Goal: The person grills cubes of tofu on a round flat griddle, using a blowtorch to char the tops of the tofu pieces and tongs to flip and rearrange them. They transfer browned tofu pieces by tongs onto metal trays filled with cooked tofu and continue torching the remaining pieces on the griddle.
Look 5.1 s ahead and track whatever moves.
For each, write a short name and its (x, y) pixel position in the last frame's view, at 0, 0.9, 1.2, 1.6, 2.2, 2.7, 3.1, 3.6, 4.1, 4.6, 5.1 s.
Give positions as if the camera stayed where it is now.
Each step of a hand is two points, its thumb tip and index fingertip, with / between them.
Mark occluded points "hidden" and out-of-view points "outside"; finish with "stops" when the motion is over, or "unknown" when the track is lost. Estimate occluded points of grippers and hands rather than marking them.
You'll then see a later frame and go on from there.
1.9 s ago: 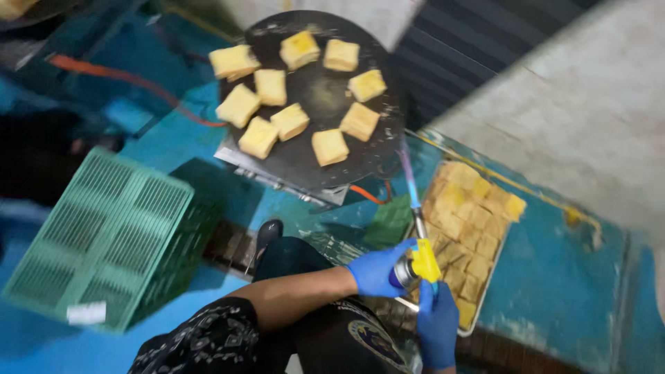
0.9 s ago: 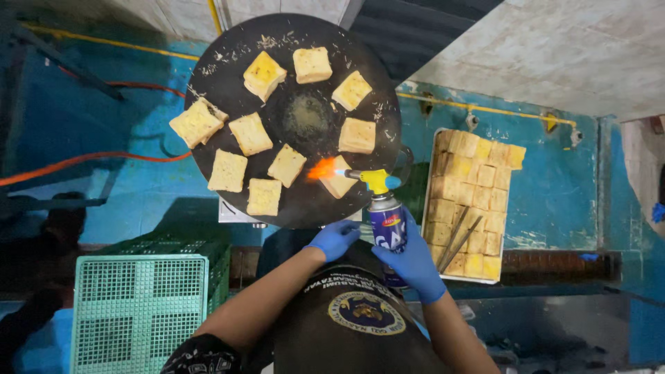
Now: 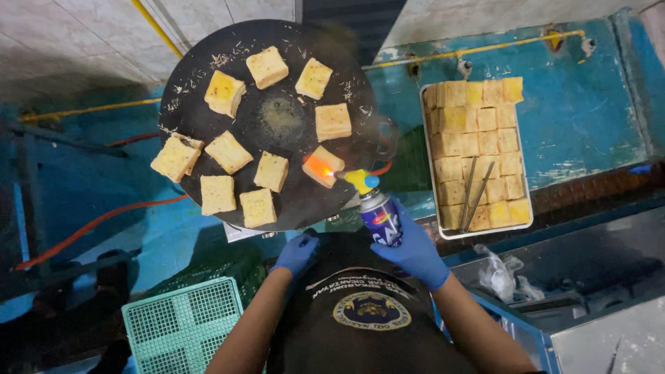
gas canister blowtorch with yellow head: (379, 215) (393, 215) (378, 233) (335, 230) (334, 229) (365, 206) (378, 134) (395, 138) (405, 129) (414, 122) (420, 138)
left hand: (319, 239)/(317, 245) (272, 268)/(272, 271) (275, 262)/(275, 266) (273, 263)/(272, 266) (266, 266)/(267, 269) (266, 256)/(263, 262) (269, 259)/(267, 263) (280, 268)/(281, 273) (278, 254)/(274, 259) (282, 249)/(274, 255) (286, 246)/(277, 250)
right hand: (374, 247)/(396, 198) (381, 244)/(402, 203) (377, 261)/(393, 214) (349, 250)/(345, 210) (354, 252)/(343, 211) (369, 237)/(375, 181) (375, 165)/(385, 113) (399, 168)/(402, 119) (405, 158)/(411, 111) (412, 149)/(419, 107) (418, 165)/(424, 125)

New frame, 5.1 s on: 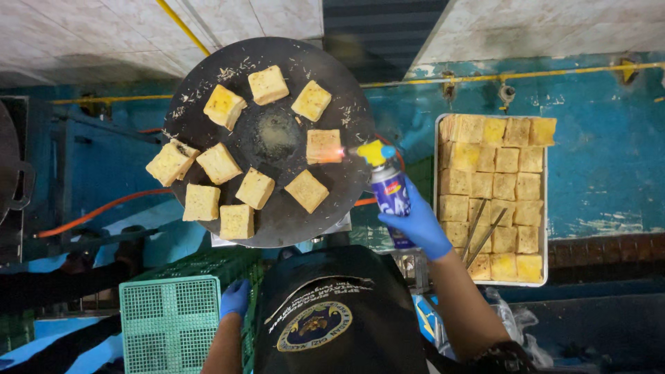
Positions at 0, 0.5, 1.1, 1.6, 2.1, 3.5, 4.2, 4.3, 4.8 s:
gas canister blowtorch with yellow head: (389, 189) (388, 200) (335, 225) (363, 208) (339, 133) (365, 105) (364, 142) (353, 149) (312, 151)
left hand: (252, 269)/(246, 270) (248, 267)/(244, 268) (246, 264)/(243, 265) (240, 262)/(238, 265) (230, 278)/(230, 281) (228, 279)/(225, 281) (230, 273)/(230, 274) (231, 272)/(232, 273) (235, 273)/(237, 274)
right hand: (381, 218)/(398, 174) (379, 225)/(398, 188) (341, 248)/(348, 203) (358, 234)/(379, 187) (333, 163)/(347, 116) (358, 135)/(370, 93) (354, 167)/(369, 130) (345, 178)/(360, 133) (322, 179)/(317, 125)

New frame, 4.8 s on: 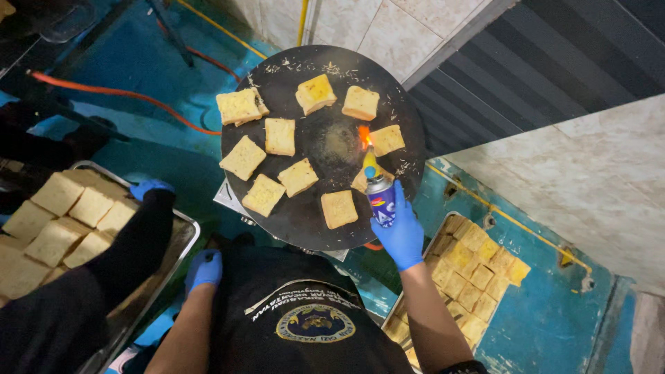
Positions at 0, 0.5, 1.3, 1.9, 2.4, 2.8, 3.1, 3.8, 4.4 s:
gas canister blowtorch with yellow head: (380, 196) (405, 144) (408, 135) (396, 137) (376, 143) (365, 159) (378, 159) (352, 115) (359, 116)
left hand: (220, 247)/(217, 247) (209, 251)/(205, 251) (203, 260)/(199, 260) (202, 263)/(197, 261) (198, 267)/(193, 267) (202, 259)/(194, 259) (202, 249)/(193, 248) (168, 265)/(162, 264) (168, 255)/(160, 256)
right hand: (372, 223)/(400, 182) (388, 164)/(414, 134) (393, 157)/(416, 129) (382, 160)/(404, 128) (364, 167)/(392, 127) (363, 185)/(381, 142) (372, 185)/(396, 144) (339, 140)/(365, 102) (344, 138)/(364, 108)

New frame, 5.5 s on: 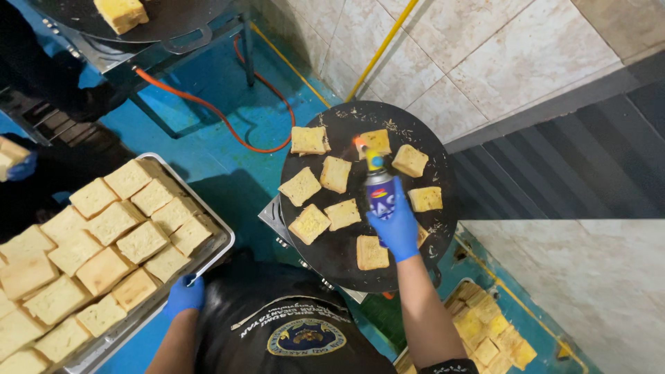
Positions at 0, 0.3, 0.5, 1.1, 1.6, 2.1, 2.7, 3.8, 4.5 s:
gas canister blowtorch with yellow head: (379, 191) (364, 200) (364, 199) (391, 207) (397, 215) (391, 221) (386, 227) (354, 253) (392, 255)
left hand: (203, 269)/(194, 269) (205, 268)/(196, 269) (209, 266)/(200, 266) (215, 265)/(205, 264) (220, 268)/(211, 265) (221, 273)/(212, 272) (219, 275)/(211, 273) (226, 275)/(218, 272) (226, 284)/(218, 281)
right hand: (368, 216)/(398, 178) (363, 220)/(381, 184) (364, 220)/(382, 185) (377, 227)/(410, 197) (381, 233)/(398, 213) (380, 241)/(395, 216) (376, 249)/(388, 217) (352, 276)/(369, 234) (383, 280)/(400, 243)

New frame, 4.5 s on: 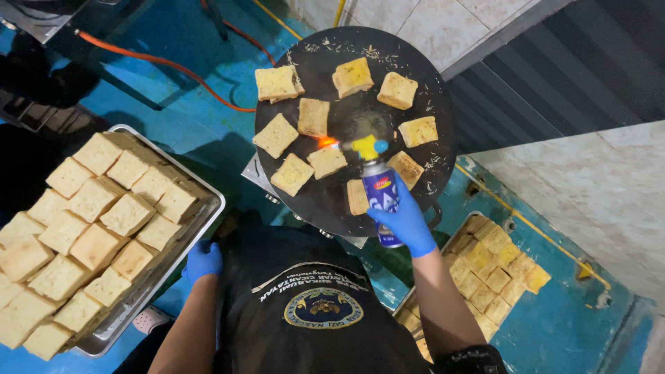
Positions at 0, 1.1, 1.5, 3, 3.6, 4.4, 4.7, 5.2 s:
gas canister blowtorch with yellow head: (379, 185) (377, 207) (367, 213) (307, 268) outside outside outside outside
left hand: (218, 238)/(211, 236) (234, 234)/(230, 229) (245, 222)/(250, 222) (301, 299)/(314, 267) outside outside (324, 341)/(332, 304) (305, 350)/(302, 313)
right hand: (371, 212)/(388, 172) (369, 238)/(388, 191) (358, 242)/(378, 197) (298, 305)/(330, 286) outside outside outside outside

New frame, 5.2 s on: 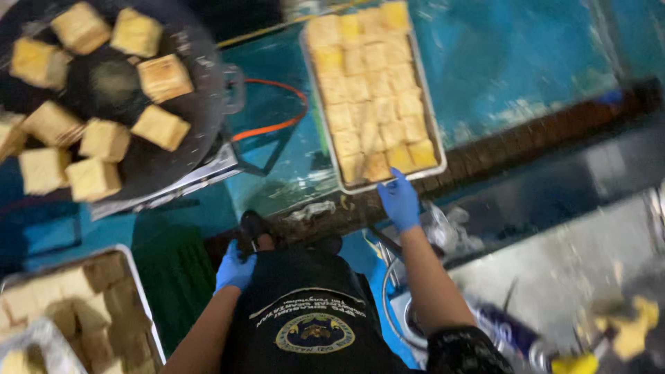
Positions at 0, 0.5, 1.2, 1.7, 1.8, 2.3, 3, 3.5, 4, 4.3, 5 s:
metal tongs: (366, 140) (370, 118) (258, 142) (236, 131) (235, 129) (221, 109) (245, 108) (248, 47) (228, 39) (231, 17) (248, 54)
tofu cube: (161, 127) (161, 127) (161, 127) (171, 101) (173, 101) (157, 83) (166, 110) (166, 99) stops
tofu cube: (164, 78) (164, 78) (164, 78) (164, 78) (164, 78) (164, 78) (164, 78) (163, 48) (164, 48) (160, 21) (172, 56)
left hand: (258, 252)/(235, 233) (225, 261)/(195, 260) (182, 174)/(169, 168) (155, 124)/(139, 95) (158, 127)/(141, 96) (130, 114)/(115, 93) (147, 124)/(131, 111) (158, 122)/(151, 114) (174, 118)/(168, 113) (170, 101)/(167, 96) (178, 56)/(163, 61)
right hand: (376, 182)/(392, 168) (333, 140)/(364, 120) (241, 155)/(242, 163) (193, 130)/(212, 142) (195, 130)/(212, 141) (194, 118)/(192, 92) (214, 117)/(225, 106) (204, 27)/(222, 43) (200, 13)/(210, 28) outside (242, 17)/outside

